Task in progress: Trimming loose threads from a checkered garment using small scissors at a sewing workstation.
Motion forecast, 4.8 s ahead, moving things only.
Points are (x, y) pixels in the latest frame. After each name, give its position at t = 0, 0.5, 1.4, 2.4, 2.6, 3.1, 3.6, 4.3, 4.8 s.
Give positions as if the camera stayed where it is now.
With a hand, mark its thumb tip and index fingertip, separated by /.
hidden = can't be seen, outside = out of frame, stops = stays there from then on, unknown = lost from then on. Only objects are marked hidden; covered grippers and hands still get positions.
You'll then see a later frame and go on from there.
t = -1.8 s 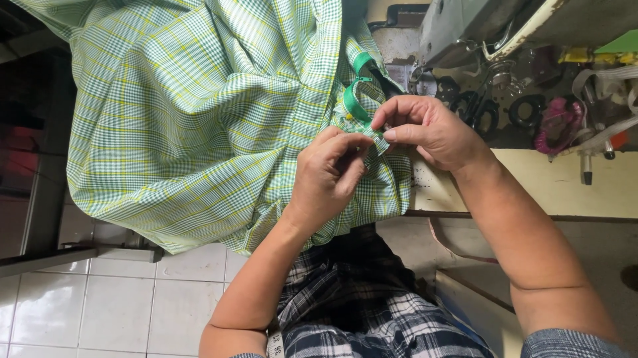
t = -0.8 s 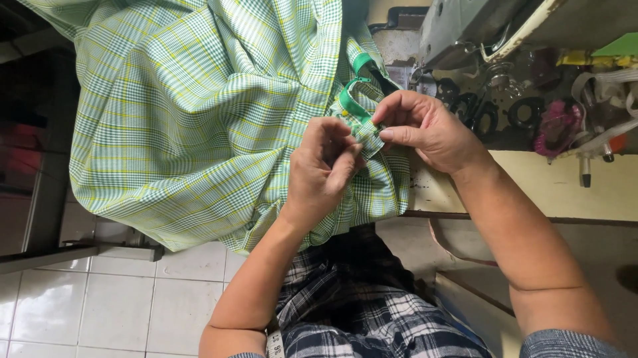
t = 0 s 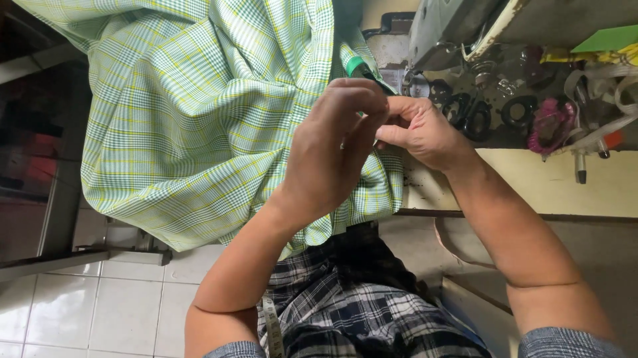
green checkered garment: (242, 119) (239, 122) (239, 123) (240, 122) (241, 122) (241, 123) (240, 123) (237, 126) (233, 132)
left hand: (378, 113)/(377, 110) (131, 197)/(123, 222) (357, 151)/(363, 144) (359, 145)/(365, 140) (359, 143)/(367, 139) (358, 143)/(353, 123) (374, 132)/(369, 126) (314, 250)/(322, 243) (347, 212)/(353, 212)
right hand: (371, 131)/(367, 131) (372, 125)/(365, 124) (375, 131)/(371, 116) (376, 131)/(372, 118) (374, 133)/(370, 120) (369, 137)/(365, 121) (365, 138)/(363, 118) (369, 128)/(362, 124) (370, 142)/(359, 125)

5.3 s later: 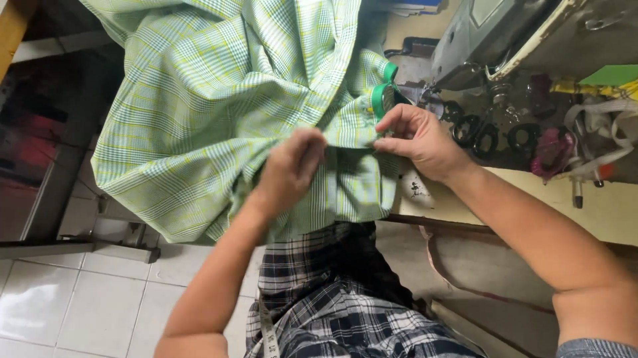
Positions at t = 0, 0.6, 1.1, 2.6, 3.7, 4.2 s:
green checkered garment: (250, 117) (251, 99) (253, 104) (252, 108) (254, 106) (257, 107)
left hand: (321, 148)/(326, 142) (367, 108)/(374, 100) (366, 116)/(365, 107) (363, 123)/(367, 117) (381, 120)/(381, 104) (418, 90)/(412, 97)
right hand: (375, 146)/(377, 128) (372, 121)/(374, 103) (378, 123)/(376, 106) (380, 123)/(377, 107) (372, 127)/(376, 108) (378, 124)/(384, 116)

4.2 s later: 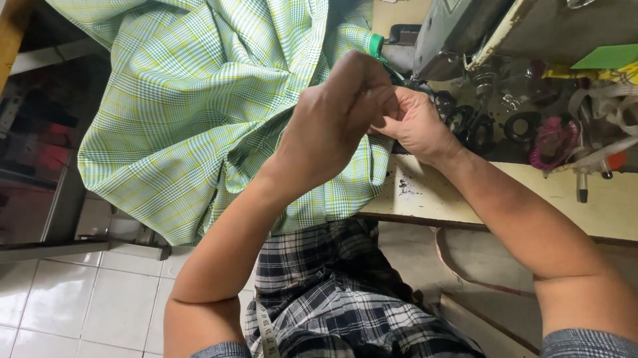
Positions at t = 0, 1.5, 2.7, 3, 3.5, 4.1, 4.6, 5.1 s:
left hand: (383, 89)/(380, 96) (351, 133)/(355, 128) (346, 126)/(352, 117) (352, 126)/(346, 106) (380, 102)/(377, 105) (275, 164)/(295, 170) (353, 137)/(354, 128) (349, 140)/(355, 133)

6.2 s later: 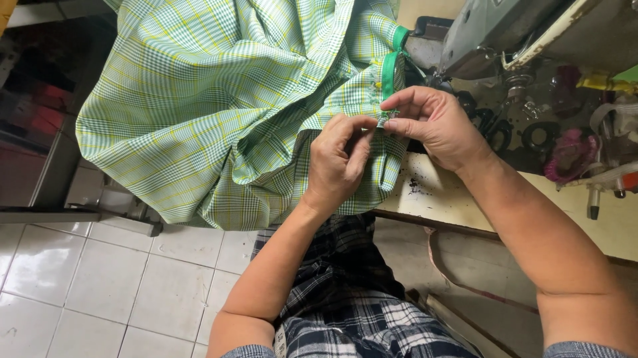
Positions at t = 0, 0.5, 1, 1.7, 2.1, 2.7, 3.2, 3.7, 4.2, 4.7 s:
left hand: (369, 130)/(377, 122) (369, 128)/(375, 120) (377, 122)/(380, 109) (402, 91)/(414, 77) (462, 151)/(476, 147) (346, 143)/(351, 135) (360, 149)/(368, 141) (357, 149)/(366, 141) (359, 146)/(366, 140) (361, 147)/(367, 134)
right hand: (383, 125)/(385, 107) (384, 126)/(383, 108) (378, 132)/(379, 110) (378, 128)/(379, 114) (385, 129)/(388, 122) (375, 139)/(372, 119) stops

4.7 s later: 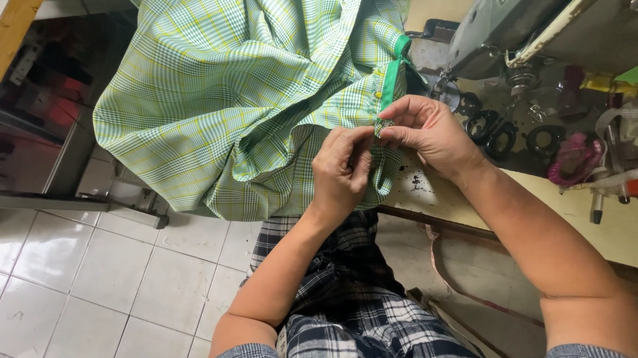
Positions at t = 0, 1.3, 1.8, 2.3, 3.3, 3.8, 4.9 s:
left hand: (367, 141)/(374, 128) (376, 135)/(369, 126) (392, 108)/(380, 114) (468, 82)/(459, 87) (475, 161)/(496, 111) (360, 140)/(363, 128) (377, 139)/(384, 132)
right hand: (378, 132)/(381, 115) (382, 136)/(384, 118) (380, 135)/(382, 112) (385, 134)/(386, 122) (401, 126)/(386, 126) (392, 127)/(392, 106) (393, 127)/(392, 110)

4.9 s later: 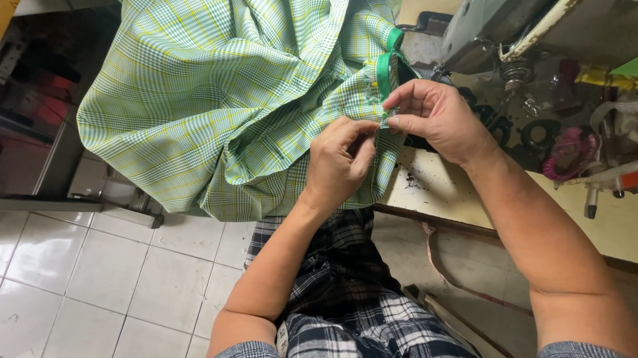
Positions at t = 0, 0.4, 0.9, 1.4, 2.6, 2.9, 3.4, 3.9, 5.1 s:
left hand: (371, 134)/(378, 127) (371, 134)/(378, 125) (371, 133)/(376, 124) (371, 133)/(377, 124) (379, 123)/(379, 105) (397, 94)/(392, 99) (478, 100)/(496, 78) (336, 88)/(339, 84) (381, 106)/(388, 104)
right hand: (388, 122)/(387, 104) (387, 121)/(386, 104) (386, 121)/(386, 106) (386, 122)/(387, 106) (382, 127)/(384, 106) (383, 127)/(387, 107) (385, 123)/(383, 111) (389, 111)/(393, 104) (400, 112)/(392, 95)

